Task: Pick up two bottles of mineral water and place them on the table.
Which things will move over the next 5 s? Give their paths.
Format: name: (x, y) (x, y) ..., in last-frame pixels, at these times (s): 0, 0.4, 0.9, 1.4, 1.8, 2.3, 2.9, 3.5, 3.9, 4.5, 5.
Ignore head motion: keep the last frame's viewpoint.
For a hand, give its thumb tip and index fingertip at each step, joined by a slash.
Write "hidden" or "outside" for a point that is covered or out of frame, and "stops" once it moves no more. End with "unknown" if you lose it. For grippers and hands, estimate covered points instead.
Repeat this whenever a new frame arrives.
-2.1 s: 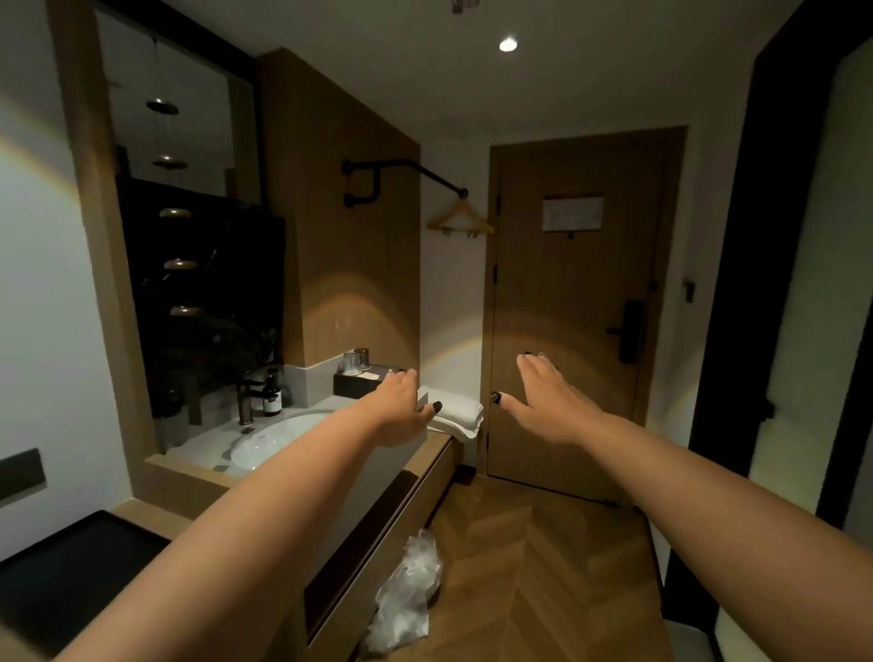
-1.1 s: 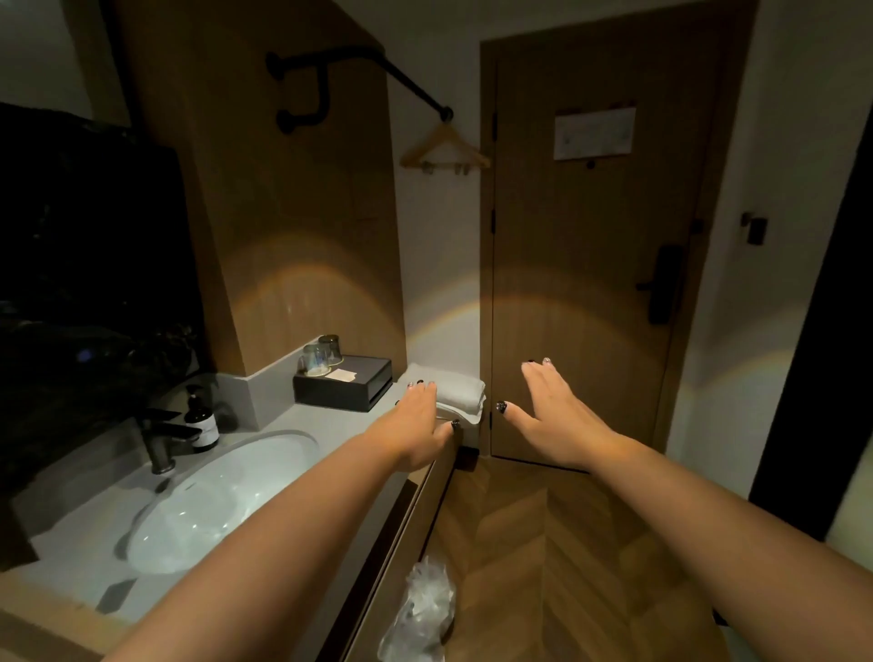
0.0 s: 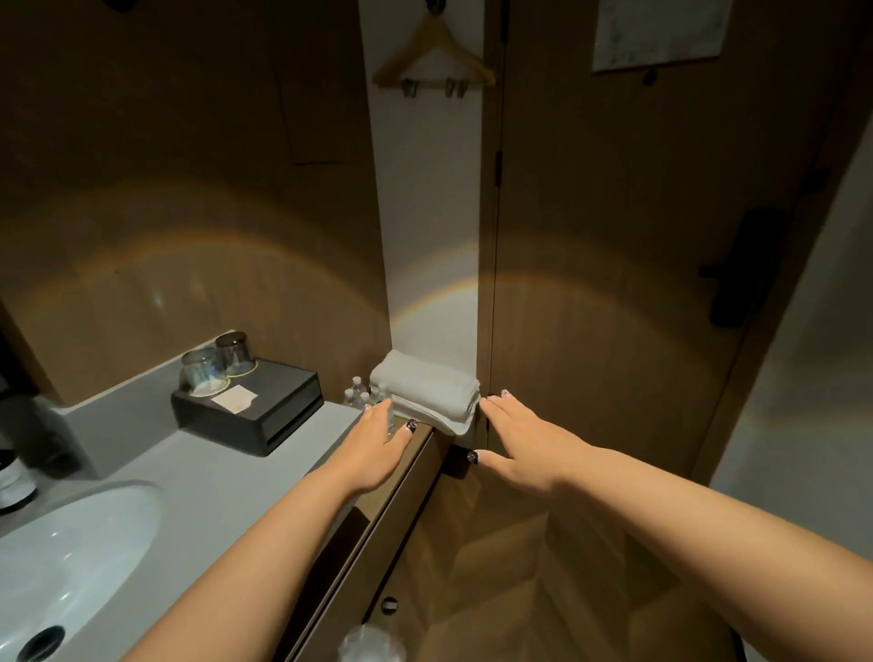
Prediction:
clear water bottle with white and red label: hidden hidden hidden hidden hidden hidden (365, 395) (364, 378) (350, 386) (345, 391) (350, 414)
left hand: (410, 424)/(389, 392) (404, 364)/(391, 348) (412, 334)/(400, 326) (418, 315)/(404, 314) (399, 314)/(387, 318) (372, 358)/(363, 359) (369, 391)/(365, 388) (355, 370)/(349, 378) (337, 365)/(331, 371) (325, 376)/(326, 394) (321, 407)/(330, 414)
right hand: (471, 448)/(478, 398) (446, 371)/(451, 342) (436, 329)/(442, 313) (437, 308)/(438, 299) (414, 310)/(416, 304) (393, 340)/(393, 339) (388, 378)/(381, 374) (375, 378)/(369, 375) (366, 406)/(359, 399) (358, 388)/(350, 389) (349, 399)/(342, 395)

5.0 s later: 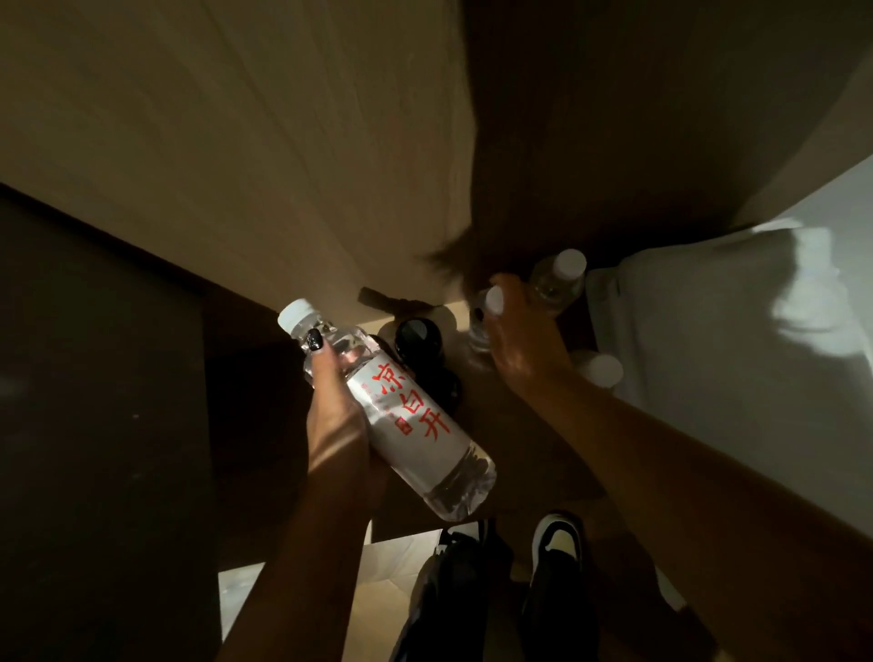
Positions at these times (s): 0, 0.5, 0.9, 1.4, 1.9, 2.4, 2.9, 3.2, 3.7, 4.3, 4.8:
clear water bottle with white and red label: (400, 418) (408, 441) (438, 417) hidden hidden hidden hidden hidden hidden hidden hidden
clear water bottle with white and red label: (487, 321) (538, 290) hidden hidden hidden hidden hidden hidden hidden hidden hidden
left hand: (330, 337)/(371, 348) (385, 325)/(401, 329) unknown
right hand: (490, 314)/(494, 277) (588, 213)/(614, 168) unknown

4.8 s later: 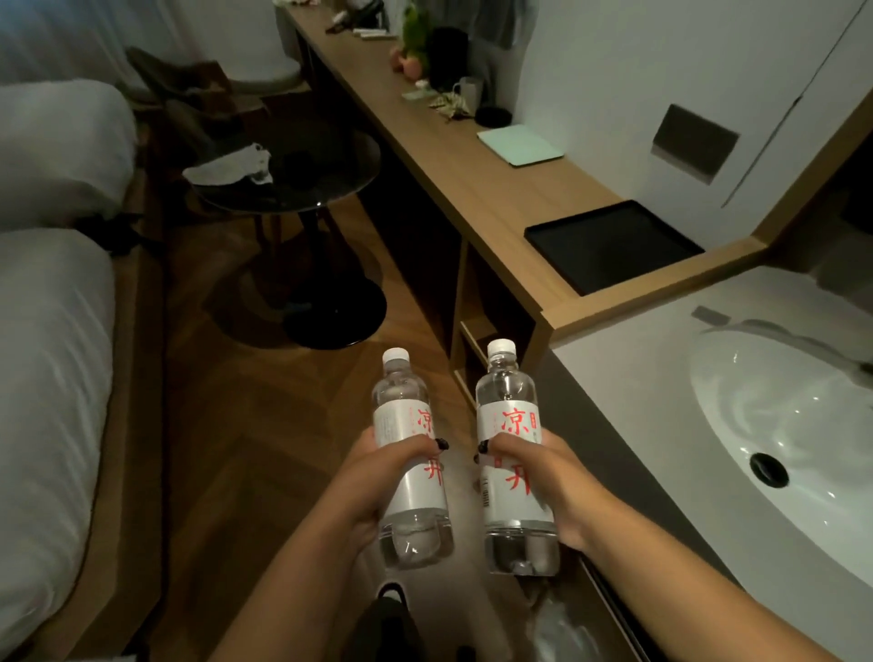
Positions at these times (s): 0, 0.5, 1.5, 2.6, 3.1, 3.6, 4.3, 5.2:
clear water bottle with white and red label: (408, 461) (384, 319) (405, 184) (524, 124) (570, 120) (581, 133) (582, 122) (553, 66)
clear water bottle with white and red label: (513, 461) (447, 312) (449, 172) (552, 144) (588, 124) (604, 132) (600, 143) (589, 132)
left hand: (439, 453)/(420, 429) (403, 298)/(397, 304) (419, 170)/(421, 178) (542, 115)/(539, 129) (575, 133)/(582, 124) (578, 144)/(585, 139) (577, 139)/(588, 126) (614, 61)/(647, 49)
right hand: (480, 450)/(488, 437) (423, 305)/(433, 303) (436, 167)/(446, 172) (547, 136)/(555, 148) (573, 125)/(600, 129) (592, 136)/(617, 136) (579, 145)/(608, 150) (630, 88)/(676, 87)

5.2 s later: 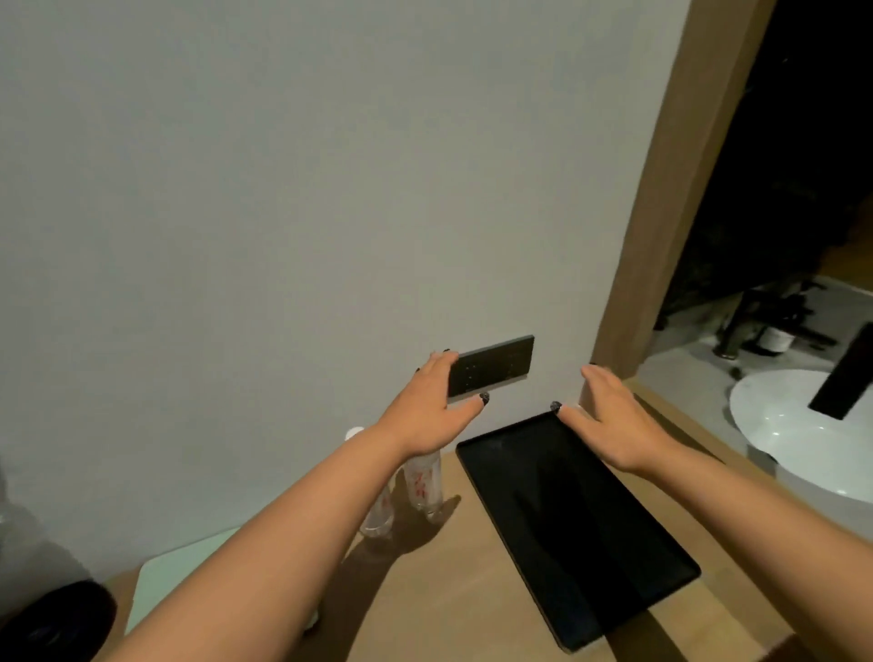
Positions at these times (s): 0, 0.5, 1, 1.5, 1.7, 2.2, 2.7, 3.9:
left hand: (485, 395)/(462, 348) (717, 434)/(679, 361) outside outside outside outside outside outside
right hand: (554, 402)/(582, 358) (806, 444)/(846, 393) outside unknown

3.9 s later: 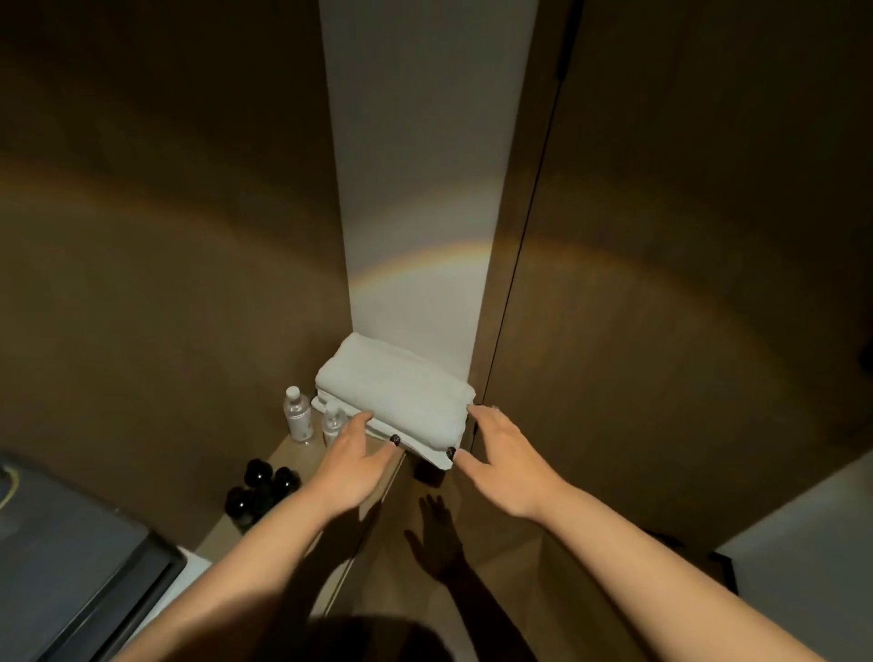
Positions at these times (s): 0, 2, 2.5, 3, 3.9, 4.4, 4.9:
clear water bottle with white and red label: (334, 426) hidden (319, 405) (342, 407) (345, 389) (351, 357) (394, 328)
clear water bottle with white and red label: (297, 414) (297, 414) (297, 414) (297, 414) (301, 412) (304, 390) (338, 349)

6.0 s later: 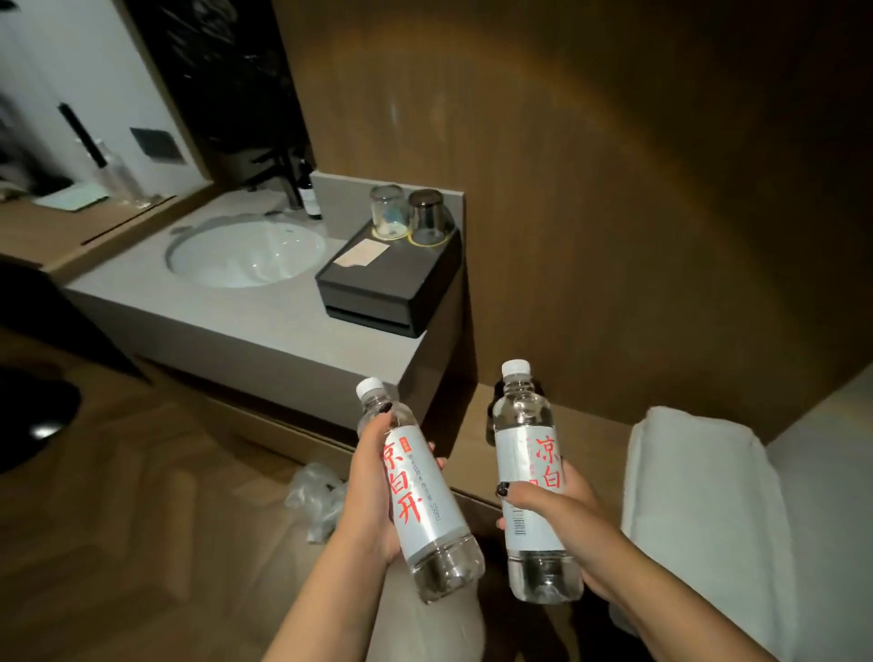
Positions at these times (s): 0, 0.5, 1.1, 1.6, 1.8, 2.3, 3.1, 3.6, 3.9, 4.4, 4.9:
clear water bottle with white and red label: (532, 483) (215, 566) (5, 549) outside outside outside outside outside (19, 196) (62, 173) (84, 173)
clear water bottle with white and red label: (416, 491) (64, 633) outside outside outside outside outside outside outside (39, 169) (62, 165)
left hand: (405, 414)/(425, 438) (87, 526)/(119, 560) outside outside outside outside outside outside (2, 168)/(14, 184) (54, 165)/(56, 161) (66, 177)/(71, 163)
right hand: (499, 498)/(509, 468) (161, 602)/(208, 549) outside/(8, 540) outside outside outside outside outside (8, 192)/(27, 194) (51, 174)/(71, 172) (73, 176)/(92, 170)

